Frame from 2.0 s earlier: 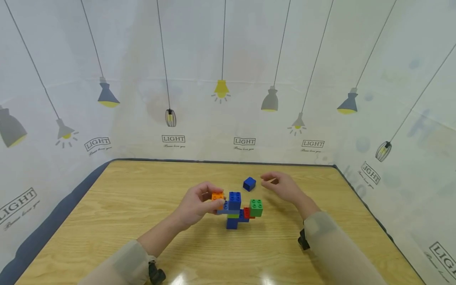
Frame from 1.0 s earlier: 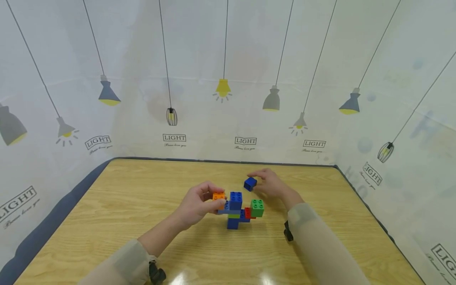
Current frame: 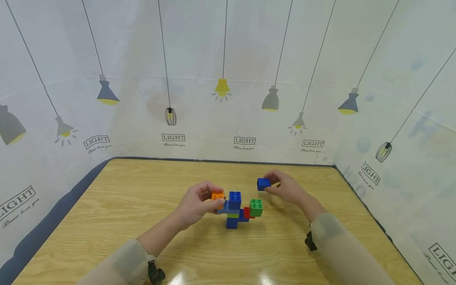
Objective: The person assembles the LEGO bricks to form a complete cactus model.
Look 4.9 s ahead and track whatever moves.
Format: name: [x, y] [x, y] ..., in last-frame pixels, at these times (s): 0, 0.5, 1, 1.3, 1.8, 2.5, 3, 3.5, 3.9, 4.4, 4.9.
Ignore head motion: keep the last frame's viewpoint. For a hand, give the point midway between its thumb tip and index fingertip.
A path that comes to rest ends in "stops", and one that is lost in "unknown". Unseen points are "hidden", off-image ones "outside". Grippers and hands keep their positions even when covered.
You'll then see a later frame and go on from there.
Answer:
small blue LEGO brick: [264, 184] [267, 183] [263, 185] [256, 186] [240, 188] [236, 189] stops
right hand: [262, 182] [265, 181] [261, 180] [254, 181] [239, 184] [234, 184] stops

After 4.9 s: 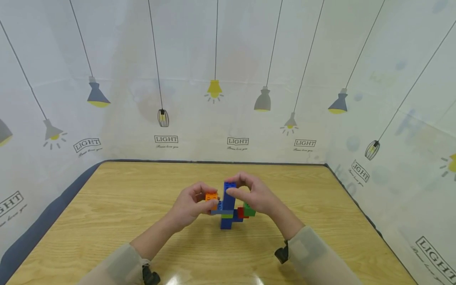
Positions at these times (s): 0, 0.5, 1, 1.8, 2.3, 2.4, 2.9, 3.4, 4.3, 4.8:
small blue LEGO brick: [229, 190] [230, 190] [230, 190] [230, 191] [230, 191] [230, 190] [229, 184] [228, 180] [228, 178] [229, 176]
multicolored LEGO cactus model: [227, 212] [228, 212] [228, 212] [228, 212] [228, 212] [228, 211] [228, 209] [227, 206] [228, 205] [229, 202]
left hand: [218, 194] [218, 194] [218, 194] [215, 198] [213, 202] [212, 202] [213, 198] [213, 194] [215, 192] [217, 189]
right hand: [227, 185] [228, 185] [227, 185] [250, 197] [248, 205] [248, 206] [247, 204] [246, 202] stops

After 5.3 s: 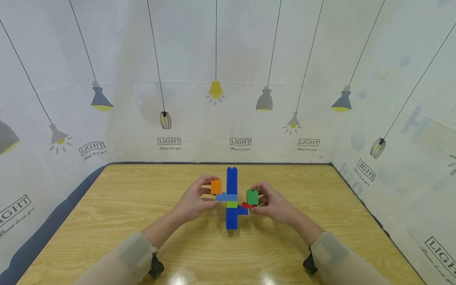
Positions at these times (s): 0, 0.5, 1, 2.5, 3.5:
small blue LEGO brick: [232, 174] [231, 175] [231, 175] [229, 184] [229, 185]

